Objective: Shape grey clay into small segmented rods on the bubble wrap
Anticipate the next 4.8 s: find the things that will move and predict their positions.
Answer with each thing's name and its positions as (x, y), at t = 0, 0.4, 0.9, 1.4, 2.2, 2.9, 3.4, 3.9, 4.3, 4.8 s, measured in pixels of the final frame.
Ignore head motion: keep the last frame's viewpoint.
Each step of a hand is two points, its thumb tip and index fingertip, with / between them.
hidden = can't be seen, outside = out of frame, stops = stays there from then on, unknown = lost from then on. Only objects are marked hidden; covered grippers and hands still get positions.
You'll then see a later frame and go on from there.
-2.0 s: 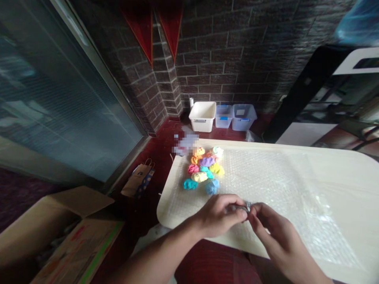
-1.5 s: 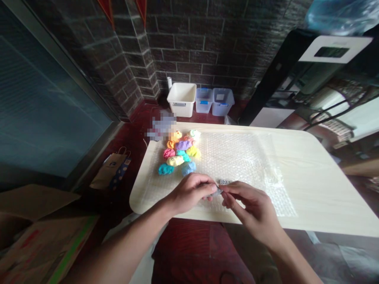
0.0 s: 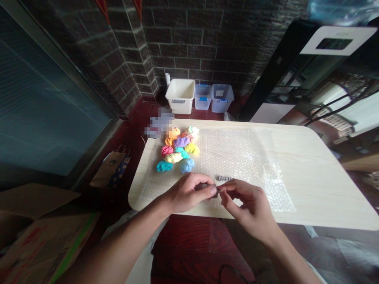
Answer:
grey clay piece: (208, 188) (210, 187) (212, 186) (212, 183) (211, 179) hidden hidden hidden hidden (200, 179)
dark grey segmented rod: (225, 178) (225, 178) (225, 178) (225, 178) (225, 178) (225, 178) (231, 181) (230, 178) (214, 170) (203, 167)
left hand: (218, 191)/(213, 199) (215, 191)/(219, 190) (216, 192)/(220, 192) (218, 186)/(219, 186) (218, 183)/(219, 185) (216, 183)/(214, 180) (224, 179)/(223, 181) (222, 179)/(222, 180) (210, 172)/(211, 172) (204, 169)/(205, 170)
right hand: (220, 194)/(217, 194) (217, 193)/(217, 193) (220, 189)/(220, 193) (220, 184)/(222, 189) (232, 176)/(235, 186) (246, 170)/(244, 172) (250, 171)/(246, 173) (250, 175)/(251, 178) (239, 174)/(235, 170) (229, 187)/(229, 192)

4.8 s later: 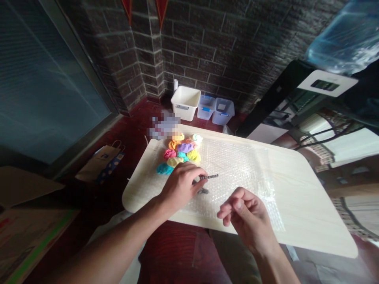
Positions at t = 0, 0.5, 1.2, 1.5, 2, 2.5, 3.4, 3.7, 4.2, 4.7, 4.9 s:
dark grey segmented rod: (210, 177) (215, 182) (228, 189) (227, 188) (225, 188) (228, 190) (234, 199) (235, 199) (237, 199) (241, 200) (241, 197)
left hand: (206, 179)/(207, 179) (212, 182)/(214, 181) (216, 188)/(219, 188) (215, 187)/(218, 187) (214, 186)/(218, 186) (217, 187)/(219, 184) (224, 195)/(221, 187) stops
right hand: (234, 199)/(232, 205) (236, 191)/(234, 208) (242, 198)/(241, 193) (237, 205)/(237, 197) (238, 201)/(239, 204) (243, 190)/(236, 196) (237, 194)/(235, 192) (236, 192)/(231, 187) (239, 192)/(233, 190) (235, 197)/(234, 192) (240, 194)/(235, 188)

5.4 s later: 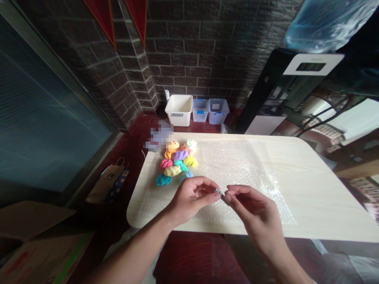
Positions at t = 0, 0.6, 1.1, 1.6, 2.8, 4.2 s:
right hand: (228, 197)/(229, 192) (225, 198)/(222, 195) (227, 196)/(225, 189) (226, 196)/(223, 199) stops

